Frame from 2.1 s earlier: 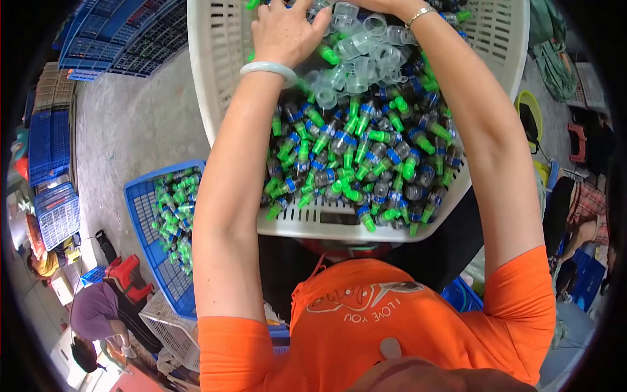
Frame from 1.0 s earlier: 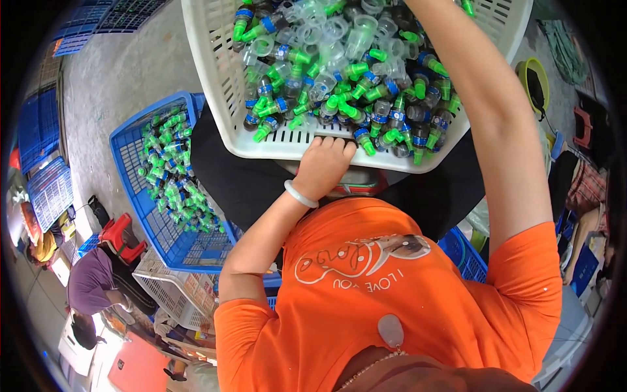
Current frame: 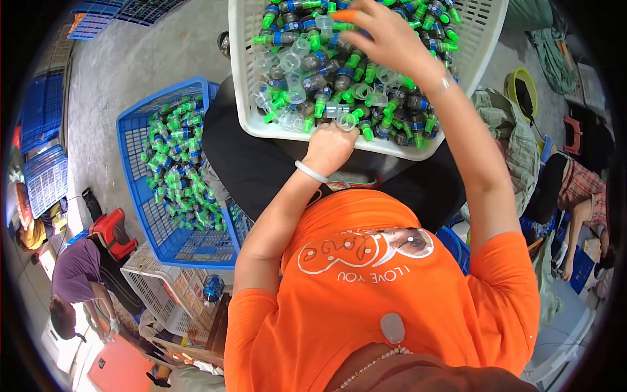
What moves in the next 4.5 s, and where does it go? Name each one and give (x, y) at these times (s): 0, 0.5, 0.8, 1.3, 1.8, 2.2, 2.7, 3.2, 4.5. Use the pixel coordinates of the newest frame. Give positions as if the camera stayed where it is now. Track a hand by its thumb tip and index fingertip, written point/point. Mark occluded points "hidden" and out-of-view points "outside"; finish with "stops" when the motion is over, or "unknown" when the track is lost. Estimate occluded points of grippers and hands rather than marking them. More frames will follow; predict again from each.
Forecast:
clear plastic cap: hidden hidden hidden (413, 77) (395, 95) (372, 105) (363, 116) (361, 104) (339, 155)
small bottle with green nozzle: hidden hidden hidden hidden hidden hidden hidden (323, 116) (328, 155)
left hand: (347, 143)/(348, 138) (347, 141)/(348, 130) (351, 145)/(348, 130) (343, 125)/(344, 115) (292, 107)/(276, 91) (288, 100)/(273, 79) (308, 125)/(308, 101) (318, 130)/(325, 102) (312, 124)/(320, 123)
right hand: (346, 39)/(343, 19) (351, 102)/(336, 94) (341, 33)/(339, 19) (413, 69)/(402, 55) (402, 98)/(396, 82) (373, 109)/(372, 91) (365, 118)/(365, 105) (367, 110)/(364, 90) (335, 176)/(345, 146)

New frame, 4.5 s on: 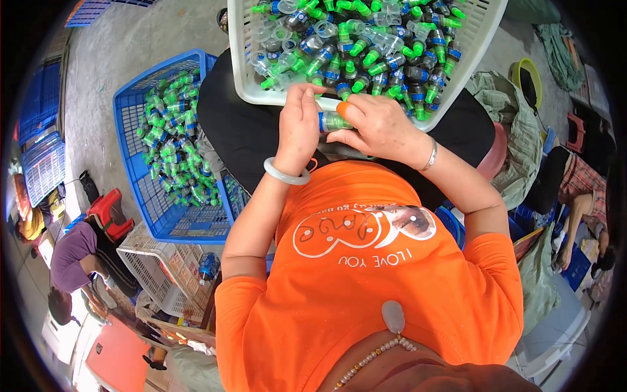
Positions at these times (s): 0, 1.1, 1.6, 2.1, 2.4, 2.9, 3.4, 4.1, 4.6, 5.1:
clear plastic cap: hidden (391, 57) (352, 87) (347, 115) (197, 119) hidden hidden hidden hidden hidden
small bottle with green nozzle: hidden (327, 55) (338, 88) (331, 117) (197, 132) hidden hidden hidden hidden hidden
clear plastic cap: hidden hidden hidden hidden hidden (319, 79) (342, 69) (341, 103) (181, 126) (330, 128)
small bottle with green nozzle: hidden hidden hidden hidden hidden hidden (324, 72) (329, 108) (180, 135) (314, 127)
left hand: (310, 90)/(317, 90) (326, 63)/(323, 38) (340, 94)/(336, 82) (333, 128)/(327, 110) (207, 136)/(194, 131) (308, 51)/(304, 39) (327, 79)/(324, 67) (331, 122)/(324, 97) (190, 130)/(181, 126) (310, 133)/(312, 114)
right hand: (332, 142)/(342, 112) (390, 62)/(394, 42) (357, 96)/(354, 75) (339, 129)/(342, 108) (324, 100)/(330, 78) (315, 89)/(316, 71) (345, 61)/(348, 54) (335, 114)/(337, 100) (361, 72)/(366, 40) (330, 152)/(328, 128)

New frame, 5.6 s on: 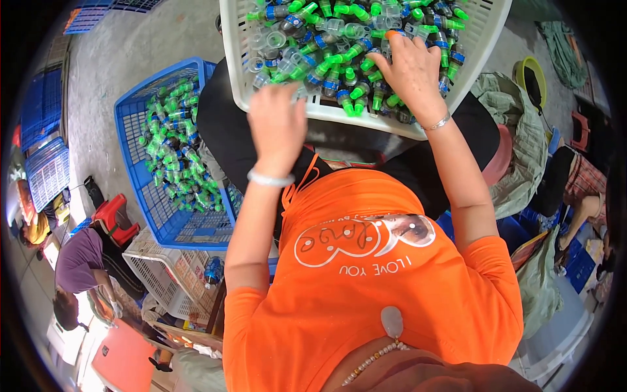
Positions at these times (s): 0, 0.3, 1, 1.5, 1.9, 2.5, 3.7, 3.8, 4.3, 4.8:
clear plastic cap: hidden (398, 48) (339, 104) (332, 119) hidden hidden hidden hidden hidden hidden
small bottle with green nozzle: hidden hidden (331, 109) (321, 120) hidden hidden hidden hidden hidden hidden
clear plastic cap: hidden hidden hidden hidden hidden (354, 46) (323, 119) (266, 112) hidden hidden
small bottle with green nozzle: hidden hidden hidden hidden hidden (323, 54) (309, 126) (257, 119) hidden hidden
left hand: (301, 102)/(296, 86) (321, 80)/(316, 67) (315, 79)/(326, 74) (304, 99)/(307, 81) (211, 100)/(192, 92) (322, 68)/(311, 49) (310, 139)/(302, 116) (263, 129)/(249, 113) (280, 39)/(277, 20) (279, 32)/(272, 15)
right hand: (378, 52)/(389, 35) (396, 52)/(398, 41) (341, 87)/(345, 84) (320, 132)/(325, 113) (354, 43)/(361, 26) (360, 54)/(365, 40) (321, 130)/(326, 116) (319, 95)/(322, 72) (349, 42)/(343, 24) (375, 59)/(380, 41)

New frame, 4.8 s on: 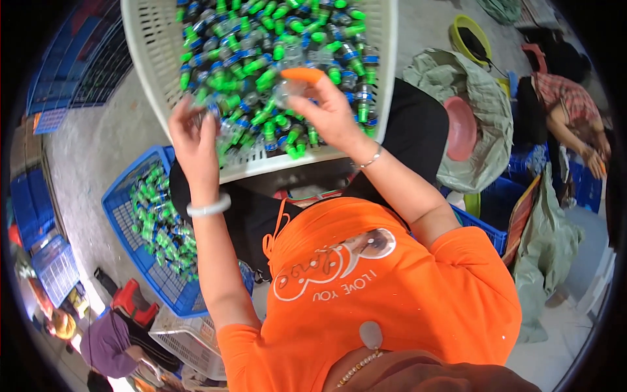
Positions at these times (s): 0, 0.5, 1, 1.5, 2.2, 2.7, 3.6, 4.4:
clear plastic cap: (288, 91) (277, 140) (283, 154) (297, 181) hidden hidden hidden hidden
small bottle with green nozzle: (203, 110) (264, 151) (275, 164) (285, 186) hidden hidden hidden hidden
clear plastic cap: hidden hidden hidden hidden hidden (332, 100) (308, 146) (290, 173)
small bottle with green nozzle: hidden hidden hidden hidden hidden (266, 112) (297, 149) (277, 175)
left hand: (202, 114)/(192, 101) (263, 162)/(260, 142) (276, 171)/(265, 157) (283, 198)/(280, 181) (269, 121)/(268, 108) (269, 109)/(249, 89) (286, 143)/(288, 140) (281, 175)/(274, 166)
right hand: (287, 103)/(286, 84) (277, 149)/(276, 128) (281, 161)/(275, 149) (295, 202)/(300, 176) (292, 45)/(299, 24) (336, 100)/(336, 85) (305, 159)/(300, 135) (284, 157)/(295, 179)

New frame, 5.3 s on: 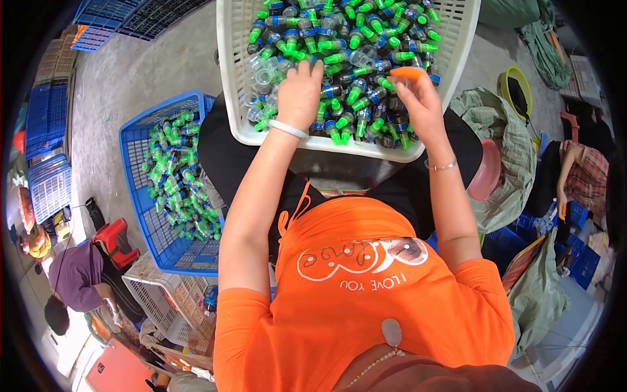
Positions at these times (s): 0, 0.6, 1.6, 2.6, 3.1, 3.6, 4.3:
clear plastic cap: (400, 83) (349, 116) (255, 144) hidden hidden hidden hidden
small bottle with green nozzle: hidden (339, 121) (246, 152) hidden hidden hidden hidden
clear plastic cap: hidden hidden hidden (389, 102) (351, 88) (351, 121) (289, 171)
small bottle with green nozzle: hidden hidden hidden (316, 80) (324, 85) (339, 122) (279, 176)
left hand: (309, 86)/(317, 67) (324, 111)/(324, 111) (254, 159)/(239, 149) (315, 88)/(312, 76) (314, 86)/(309, 77) (341, 132)/(341, 109) (279, 183)/(273, 166)
right hand: (396, 87)/(394, 69) (356, 121)/(353, 102) (337, 115)/(342, 99) (389, 107)/(392, 93) (353, 96)/(352, 81) (355, 120)/(347, 114) (308, 182)/(312, 188)

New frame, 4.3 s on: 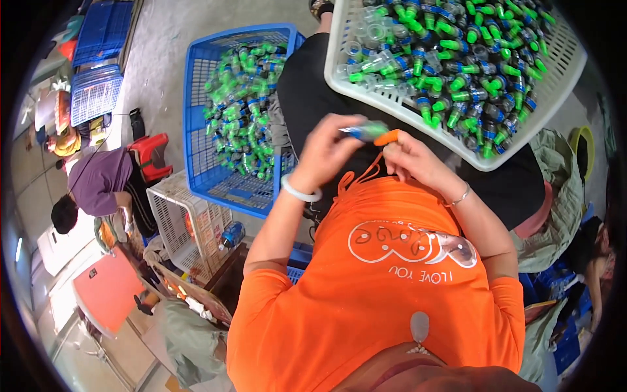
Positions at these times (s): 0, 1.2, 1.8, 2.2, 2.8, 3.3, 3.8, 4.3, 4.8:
left hand: (358, 139)/(359, 119) (298, 77)/(297, 86) (301, 79)/(301, 86) (300, 79)/(299, 86) (303, 76)/(303, 83) (318, 80)/(317, 87) (401, 84)/(401, 80) (391, 84)/(389, 71) (383, 85)/(378, 70)
right hand: (387, 148)/(387, 156) (432, 107)/(430, 111) (431, 148)/(427, 147) (394, 156)/(387, 152) (385, 151)/(373, 146) (415, 169)/(402, 156) (503, 93)/(507, 66) (452, 120)/(454, 107) (430, 115)/(426, 102)

